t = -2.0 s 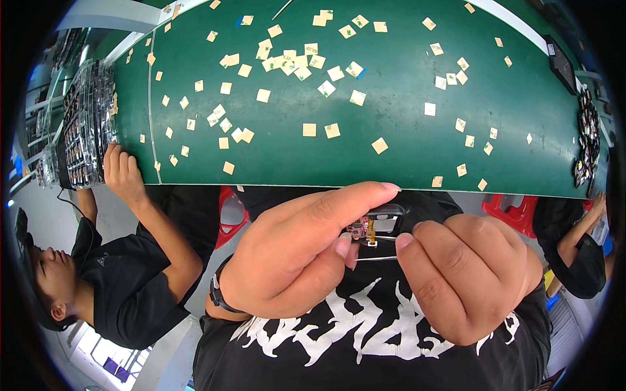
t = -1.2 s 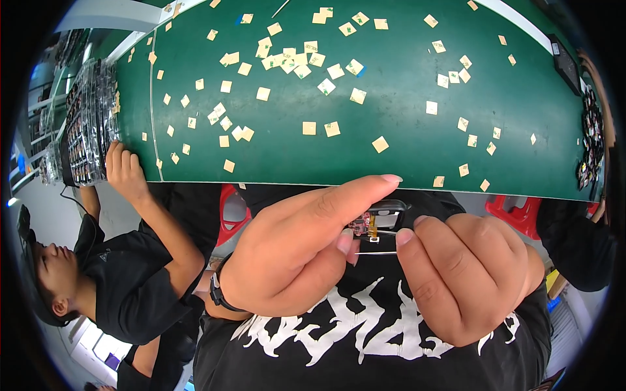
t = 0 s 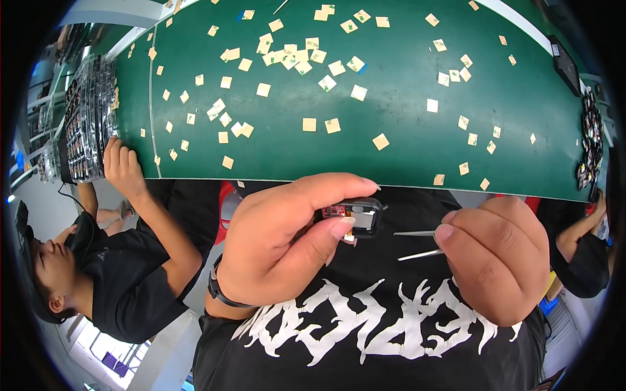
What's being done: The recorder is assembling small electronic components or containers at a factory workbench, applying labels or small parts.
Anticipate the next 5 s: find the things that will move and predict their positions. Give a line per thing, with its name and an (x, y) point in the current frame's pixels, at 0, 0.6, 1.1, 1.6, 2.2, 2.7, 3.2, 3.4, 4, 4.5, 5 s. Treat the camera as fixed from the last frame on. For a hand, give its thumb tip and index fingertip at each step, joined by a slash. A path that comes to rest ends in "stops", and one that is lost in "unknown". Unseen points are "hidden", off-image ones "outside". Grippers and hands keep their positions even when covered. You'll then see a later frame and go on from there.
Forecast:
small black electronic module: (352, 217) (356, 203) (439, 157) (486, 161) (336, 83) (141, 126) (136, 105) (136, 105) hidden hidden hidden
small black electronic module: hidden hidden hidden hidden hidden hidden (576, 164) (502, 123) (428, 126) (420, 112) (419, 79)
metal tweezers: (428, 243) (452, 195) (510, 213) (444, 247) hidden hidden hidden hidden (472, 132) (459, 137) (452, 88)
left hand: (345, 224)/(358, 184) (323, 225)/(363, 171) (356, 205)/(399, 144) (404, 212)/(454, 133) (279, 121)/(284, 92) (130, 128)/(126, 129) (196, 95)/(183, 83) (447, 128)/(433, 86) (431, 135)/(424, 99) (433, 121)/(435, 97) (408, 95)/(416, 90)
right hand: (447, 242)/(452, 224) (457, 204)/(463, 189) (473, 206)/(487, 190) (450, 207)/(447, 190) (472, 157)/(478, 131) (570, 174)/(578, 185) (570, 161)/(575, 168) (505, 141)/(522, 132) (470, 133)/(458, 131) (450, 112)/(444, 118) (449, 91)/(447, 99)

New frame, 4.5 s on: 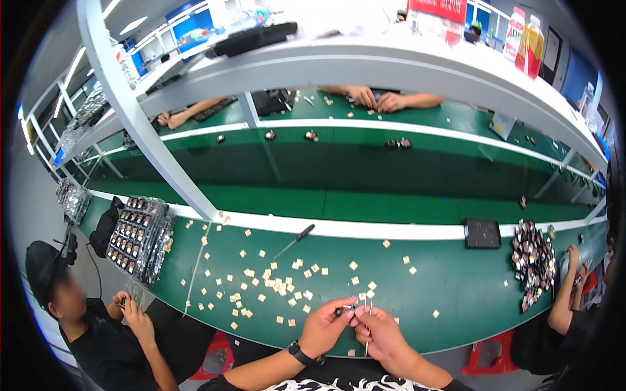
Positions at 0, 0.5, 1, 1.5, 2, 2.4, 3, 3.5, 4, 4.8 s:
small black electronic module: (343, 312) (344, 294) (347, 299) stops
metal tweezers: (368, 323) (359, 297) (359, 305) hidden hidden hidden hidden hidden (378, 302) (369, 309)
left hand: (351, 316)/(354, 303) (337, 303)/(340, 300) (338, 310)/(342, 309) (339, 305)/(337, 304) (342, 305)/(339, 291) (344, 309)/(344, 291) (340, 309)/(350, 287) (341, 307)/(346, 282) (343, 306)/(352, 291) (340, 304)/(349, 300)
right hand: (361, 310)/(357, 313) (356, 299)/(357, 303) (352, 309)/(352, 311) (349, 309)/(350, 310) (353, 306)/(354, 298) (355, 306)/(355, 297) (352, 306)/(351, 299) (353, 306)/(352, 302) (359, 302)/(359, 301) (353, 309)/(354, 305)

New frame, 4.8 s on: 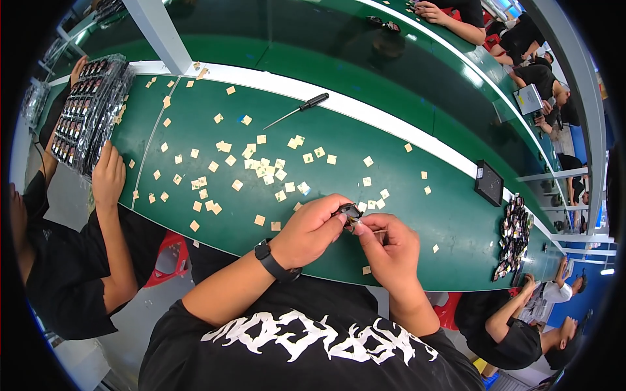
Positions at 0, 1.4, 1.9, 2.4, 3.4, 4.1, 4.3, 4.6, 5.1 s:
small black electronic module: (349, 215) (340, 214) (333, 215) (326, 207) (197, 189) (199, 196) (196, 195) (192, 186) (177, 182)
metal tweezers: (379, 233) (383, 214) (349, 241) (391, 239) hidden hidden hidden hidden hidden
left hand: (343, 217)/(355, 214) (338, 221)/(353, 207) (332, 222)/(349, 201) (325, 218)/(341, 196) (200, 187)/(209, 169) (203, 197)/(210, 195) (200, 196)/(207, 193) (196, 184)/(204, 183) (180, 180)/(189, 177)
right hand: (359, 227)/(362, 222) (366, 217)/(370, 209) (350, 242)/(345, 220) (387, 240)/(391, 215) (499, 263)/(505, 265) (492, 266)/(503, 271) (491, 264)/(500, 270) (491, 265)/(499, 271) (491, 266)/(494, 273)

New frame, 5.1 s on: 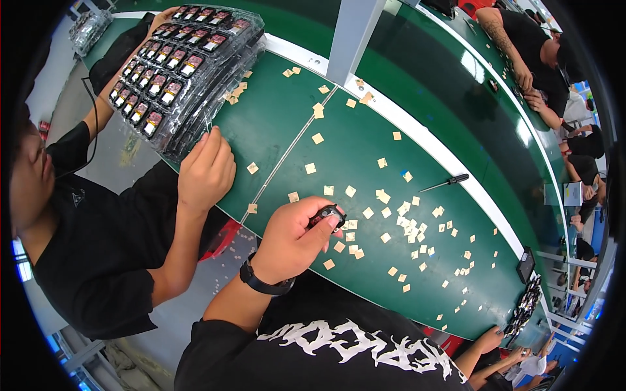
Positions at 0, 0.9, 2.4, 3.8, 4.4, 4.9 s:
small black electronic module: (327, 218) (349, 211) (445, 314) (412, 296) (263, 149) (305, 166)
metal tweezers: hidden hidden (424, 351) (404, 344) (409, 299) (422, 301)
small yellow square of backing paper: hidden hidden (410, 360) (391, 350) (397, 297) (412, 300)
left hand: (334, 219)/(341, 216) (317, 207)/(322, 177) (388, 315)/(433, 280) (372, 295)/(399, 266) (241, 142)/(235, 124) (411, 292)/(426, 269)
right hand: (500, 327)/(499, 333) (496, 325)/(499, 330) (415, 323)/(425, 314) (405, 311)/(412, 307) (399, 303)/(417, 282) (414, 302)/(430, 282)

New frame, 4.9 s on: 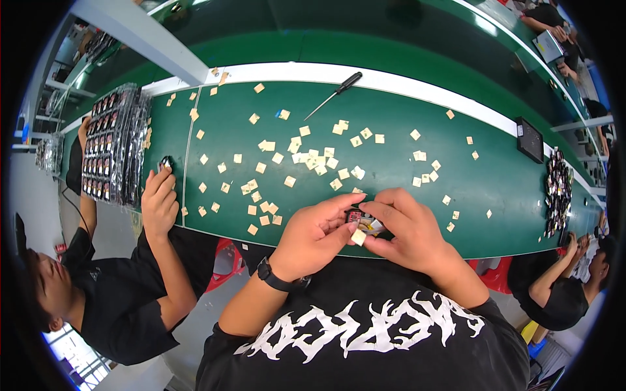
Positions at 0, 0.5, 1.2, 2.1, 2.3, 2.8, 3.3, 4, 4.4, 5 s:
small black electronic module: (362, 219) (376, 211) (388, 208) (383, 209) (382, 208) (382, 203) (378, 202) stops
metal tweezers: (373, 234) (381, 227) (391, 218) hidden hidden hidden hidden hidden hidden hidden
small yellow square of backing paper: (359, 237) (409, 209) hidden hidden hidden hidden hidden hidden hidden hidden
left hand: (353, 228)/(360, 195) (370, 217)/(374, 199) (371, 215)/(377, 202) (367, 213)/(373, 203) (369, 213)/(374, 202) (372, 212)/(375, 197) (370, 211)/(371, 198) stops
right hand: (368, 238)/(368, 208) (420, 208)/(433, 232) (389, 223)/(402, 223) (388, 222)/(398, 221) (387, 222)/(398, 221) (391, 211)/(399, 201) (385, 211)/(386, 210) (384, 211)/(385, 208) (382, 208)/(386, 207) (379, 212)/(385, 202)

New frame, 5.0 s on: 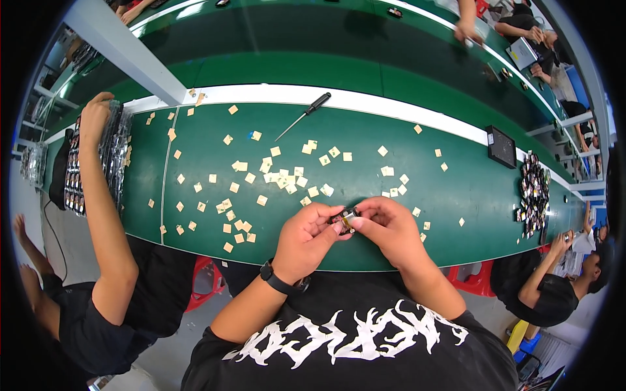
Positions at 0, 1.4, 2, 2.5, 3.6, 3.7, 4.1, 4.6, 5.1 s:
small black electronic module: (345, 221) (337, 216) (142, 189) (151, 186) (151, 186) (151, 186) (151, 186) (151, 186) hidden
metal tweezers: hidden (407, 280) hidden hidden hidden hidden hidden (389, 237) (360, 225)
left hand: (337, 228)/(343, 212) (334, 229)/(333, 209) (136, 194)/(131, 188) (145, 199)/(149, 198) (290, 231)/(297, 220) (325, 235)/(335, 214) (353, 224)/(364, 202) (346, 227)/(348, 209) (344, 226)/(350, 210)
right hand: (350, 227)/(356, 217) (407, 227)/(397, 241) (472, 207)/(462, 212) (493, 195)/(491, 197) (530, 180)/(534, 179) (504, 182)/(507, 176) (378, 239)/(370, 222) (382, 241)/(367, 248) (357, 236)/(359, 241)

